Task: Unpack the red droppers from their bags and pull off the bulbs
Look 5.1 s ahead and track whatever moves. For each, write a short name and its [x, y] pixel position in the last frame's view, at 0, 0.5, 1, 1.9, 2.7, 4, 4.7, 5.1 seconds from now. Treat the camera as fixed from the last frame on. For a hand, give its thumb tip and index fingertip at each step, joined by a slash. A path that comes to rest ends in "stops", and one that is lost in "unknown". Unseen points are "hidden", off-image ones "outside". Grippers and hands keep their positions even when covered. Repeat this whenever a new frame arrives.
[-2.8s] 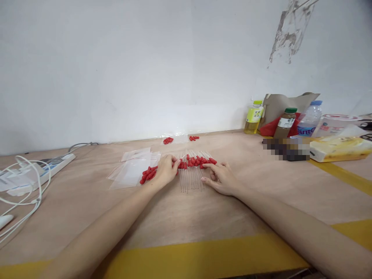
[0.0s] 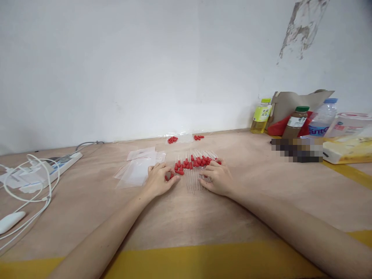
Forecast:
red dropper bulb: hidden hidden [170, 161] [188, 186] [168, 178] hidden hidden hidden
clear glass dropper tube: hidden hidden [174, 153] [198, 186] [208, 177] hidden hidden hidden
left hand: [178, 176]/[174, 176] [179, 165]/[173, 169] [170, 163]/[168, 167] [190, 188]/[189, 187] [169, 178]/[173, 178] [177, 176]/[174, 169] [182, 165]/[179, 170] [175, 168]/[173, 172]
right hand: [200, 178]/[200, 177] [197, 187]/[199, 176] [212, 161]/[210, 159] [201, 185]/[199, 186] [210, 178]/[208, 180] [195, 195]/[195, 180] [202, 192]/[198, 179] [202, 187]/[198, 171]

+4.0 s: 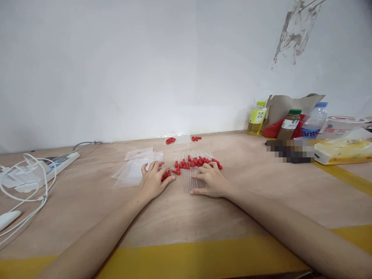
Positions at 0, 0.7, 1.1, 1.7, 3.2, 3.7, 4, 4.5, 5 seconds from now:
red dropper bulb: hidden [176, 164] [178, 171] [182, 183] [157, 170] hidden hidden hidden hidden
red dropper bulb: hidden hidden [172, 164] [172, 164] [172, 164] [172, 164] [172, 164] [174, 168] [176, 173]
clear glass dropper tube: hidden hidden [175, 157] [175, 157] [175, 157] [175, 157] [175, 157] [182, 161] [190, 166]
left hand: [174, 176]/[171, 169] [180, 165]/[176, 170] [172, 168]/[170, 172] [184, 185]/[185, 179] [164, 169]/[161, 174] [180, 173]/[180, 171] [170, 165]/[165, 166] [176, 164]/[168, 165] [177, 174]/[173, 175]
right hand: [191, 194]/[191, 179] [198, 191]/[194, 179] [198, 186]/[195, 171] [195, 182]/[194, 182] [190, 183]/[190, 177] [191, 184]/[193, 174] [200, 172]/[202, 168] [201, 172]/[203, 169] [200, 174]/[201, 157]

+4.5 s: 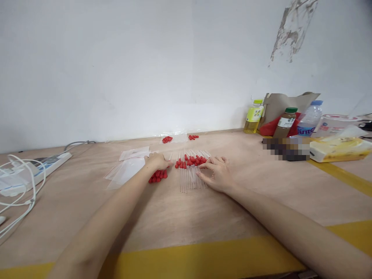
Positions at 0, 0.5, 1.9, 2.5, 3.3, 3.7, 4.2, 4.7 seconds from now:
red dropper bulb: [170, 169] [172, 173] [152, 162] [151, 164] hidden hidden hidden hidden
clear glass dropper tube: [178, 161] [187, 166] [194, 166] [185, 175] hidden hidden hidden hidden
red dropper bulb: hidden hidden hidden hidden hidden [177, 163] [174, 159] [180, 186]
clear glass dropper tube: hidden hidden hidden hidden hidden hidden [179, 153] [190, 185]
left hand: [172, 164]/[165, 165] [173, 174]/[169, 176] [149, 166]/[154, 163] [158, 165]/[156, 164] [176, 194]/[168, 183] [178, 164]/[174, 165] [174, 159]/[172, 164] [176, 188]/[174, 191]
right hand: [198, 172]/[200, 169] [197, 174]/[197, 156] [200, 167]/[197, 166] [186, 178]/[187, 178] [188, 180]/[191, 172] [205, 169]/[206, 171] [207, 171]/[205, 171] [194, 187]/[190, 182]

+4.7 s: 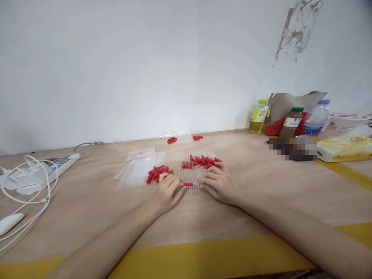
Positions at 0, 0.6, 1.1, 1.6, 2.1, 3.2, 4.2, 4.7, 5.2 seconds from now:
red dropper bulb: [188, 184] [189, 190] [177, 185] [153, 159] [151, 167] hidden hidden hidden hidden
clear glass dropper tube: [198, 184] [198, 189] [206, 177] [206, 170] [203, 176] hidden hidden hidden hidden
red dropper bulb: hidden hidden hidden hidden hidden [191, 160] [188, 188] [190, 194] [156, 160]
clear glass dropper tube: hidden hidden hidden hidden hidden hidden [198, 188] [199, 194] [200, 168]
left hand: [184, 187]/[181, 189] [191, 192]/[187, 191] [176, 185]/[178, 183] [152, 162]/[151, 157] [159, 165]/[157, 167] [191, 155]/[188, 160] [189, 192]/[191, 184] [187, 194]/[186, 199] [157, 164]/[161, 161]
right hand: [201, 186]/[197, 181] [201, 187]/[199, 189] [214, 177]/[211, 178] [211, 170]/[207, 169] [203, 184]/[204, 172] [217, 167]/[217, 169] [200, 188]/[197, 187] [204, 193]/[202, 194] [205, 171]/[201, 170]

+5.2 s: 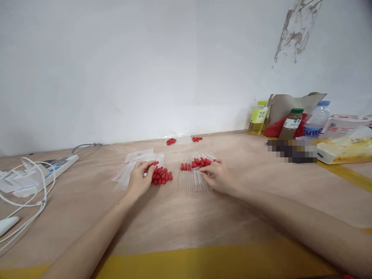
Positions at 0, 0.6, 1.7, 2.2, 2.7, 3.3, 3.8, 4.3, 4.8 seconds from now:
red dropper bulb: [155, 163] [144, 169] hidden hidden hidden hidden hidden hidden hidden
clear glass dropper tube: [199, 170] [190, 178] hidden hidden hidden hidden hidden hidden hidden
red dropper bulb: hidden [182, 166] [183, 167] [177, 172] [180, 186] [164, 178] [142, 171] hidden hidden
clear glass dropper tube: hidden hidden hidden [191, 166] [191, 187] [202, 175] [181, 173] [177, 181] hidden
left hand: [156, 167]/[159, 163] [150, 165]/[150, 170] [185, 165]/[178, 169] [174, 174]/[173, 177] [182, 189]/[183, 182] [162, 179]/[166, 176] [149, 167]/[149, 170] stops
right hand: [204, 173]/[199, 173] [187, 186]/[192, 181] [212, 169]/[208, 168] [203, 178]/[202, 160] [195, 187]/[192, 185] [209, 177]/[206, 176] [184, 172]/[182, 173] [170, 188]/[178, 183] [177, 204]/[173, 177]

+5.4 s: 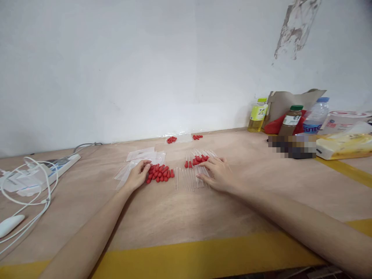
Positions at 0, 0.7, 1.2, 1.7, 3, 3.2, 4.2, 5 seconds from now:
red dropper bulb: [186, 164] [189, 164] [178, 174] [183, 186] [147, 160] [147, 165] hidden hidden
clear glass dropper tube: [187, 157] [190, 156] [192, 168] [194, 185] [181, 174] [179, 177] hidden hidden
left hand: [151, 164]/[152, 163] [190, 164]/[183, 166] [176, 176]/[174, 177] [185, 186]/[186, 181] [151, 162]/[150, 159] [154, 164]/[153, 164] [145, 162]/[148, 161] [193, 164]/[186, 168]
right hand: [199, 174]/[199, 167] [214, 166]/[213, 170] [205, 176]/[205, 156] [197, 185]/[195, 184] [184, 172]/[185, 175] [180, 178]/[183, 179] [214, 171]/[216, 166] [219, 168]/[218, 168]

